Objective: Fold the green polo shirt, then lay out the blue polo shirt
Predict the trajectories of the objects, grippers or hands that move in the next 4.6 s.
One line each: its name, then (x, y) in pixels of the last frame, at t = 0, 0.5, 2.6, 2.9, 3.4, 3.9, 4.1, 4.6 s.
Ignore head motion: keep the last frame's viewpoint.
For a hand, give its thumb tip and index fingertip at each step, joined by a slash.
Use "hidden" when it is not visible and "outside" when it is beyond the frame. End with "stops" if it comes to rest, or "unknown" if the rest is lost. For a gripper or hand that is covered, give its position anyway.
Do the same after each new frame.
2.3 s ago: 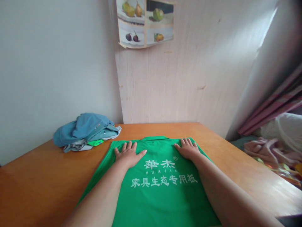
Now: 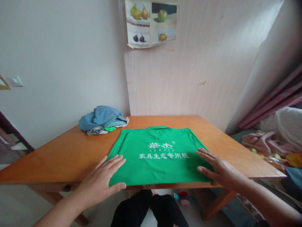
green polo shirt: (159, 154) (160, 155) (155, 146) (155, 144) (157, 144) stops
left hand: (123, 184)/(126, 161) (110, 180)/(117, 170) unknown
right hand: (199, 170)/(195, 153) (210, 180)/(202, 163) (192, 129)/(193, 132) (194, 126)/(194, 129) (180, 136)/(183, 131) stops

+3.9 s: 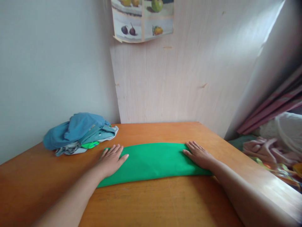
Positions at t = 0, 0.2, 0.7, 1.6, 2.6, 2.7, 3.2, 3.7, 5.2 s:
left hand: (127, 156)/(123, 147) (143, 152)/(139, 144) unknown
right hand: (183, 151)/(186, 144) (183, 151)/(185, 144) (183, 151)/(186, 143) (158, 154)/(161, 145) (190, 151)/(191, 145) (193, 149)/(192, 145) (220, 169)/(221, 173) (214, 158)/(214, 163) (155, 153)/(157, 145)

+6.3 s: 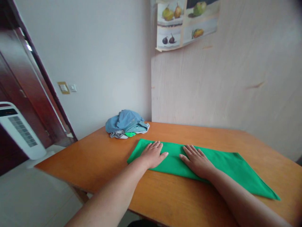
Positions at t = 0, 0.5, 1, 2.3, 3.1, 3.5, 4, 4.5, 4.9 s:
green polo shirt: (186, 162) (188, 161) (187, 162) (183, 159) (178, 158) (179, 158) (185, 160) (184, 160) (183, 160)
left hand: (168, 153)/(163, 144) (158, 150)/(151, 142) (158, 151)/(148, 142) (179, 157)/(171, 145) unknown
right hand: (181, 158)/(182, 150) (181, 159)/(182, 149) (181, 159)/(181, 150) (180, 155)/(184, 146) (201, 157)/(207, 149) (215, 157)/(222, 151) (216, 158)/(220, 151) (216, 159)/(220, 152) (217, 158)/(217, 151)

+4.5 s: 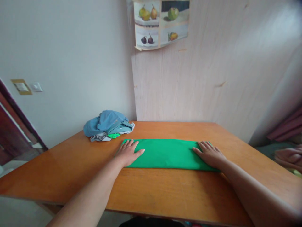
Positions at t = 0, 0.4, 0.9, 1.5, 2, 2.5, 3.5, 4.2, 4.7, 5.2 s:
green polo shirt: (168, 154) (167, 154) (166, 154) (163, 134) (164, 160) (164, 160) (162, 160) (164, 160) (165, 161) (166, 162)
left hand: (144, 150)/(137, 141) (137, 147)/(137, 141) (133, 146)/(135, 144) (125, 133)/(128, 131) (113, 172)/(120, 170) (109, 170)/(113, 171) (193, 200)/(196, 184) (194, 200)/(194, 181) (191, 201)/(195, 190) (155, 192)/(162, 184)
right hand: (193, 148)/(197, 142) (194, 147)/(195, 142) (195, 146)/(191, 144) (202, 135)/(202, 134) (221, 170)/(214, 167) (239, 169)/(230, 165) (195, 172)/(192, 172) (199, 178)/(195, 179) (194, 177)/(194, 179) (171, 177)/(169, 170)

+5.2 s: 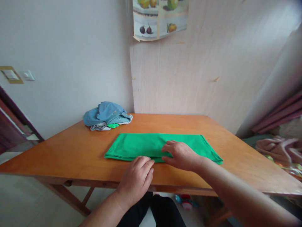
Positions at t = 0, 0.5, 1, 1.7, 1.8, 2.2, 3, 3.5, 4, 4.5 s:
left hand: (151, 169)/(157, 164) (153, 171)/(156, 164) (152, 171)/(154, 164) (152, 171)/(153, 164) (153, 171)/(153, 165) (140, 167)/(139, 159) (111, 149)/(107, 157) (111, 150)/(107, 156) (107, 147)/(105, 153) (106, 150)/(107, 149)
right hand: (165, 158)/(163, 154) (158, 151)/(157, 154) (155, 158)/(154, 157) (155, 158)/(155, 160) (154, 158)/(153, 161) (152, 158)/(145, 157) (150, 155)/(143, 150) (147, 152)/(144, 146) (145, 163)/(141, 147) (148, 155)/(144, 154)

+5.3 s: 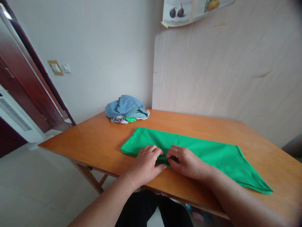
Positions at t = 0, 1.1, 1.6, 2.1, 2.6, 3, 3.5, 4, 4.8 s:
left hand: (165, 167)/(163, 158) (143, 150)/(141, 153) (153, 140)/(154, 138) (156, 144)/(152, 133) (160, 141)/(164, 136) (164, 138)/(166, 136) (173, 142)/(170, 138) (177, 156)/(173, 138) (178, 160)/(174, 139)
right hand: (173, 161)/(169, 163) (164, 161)/(159, 152) (161, 165)/(158, 148) (161, 165)/(158, 147) (160, 165)/(158, 147) (160, 165)/(158, 147) (168, 158)/(161, 143) (178, 144)/(171, 137) (173, 147)/(176, 137)

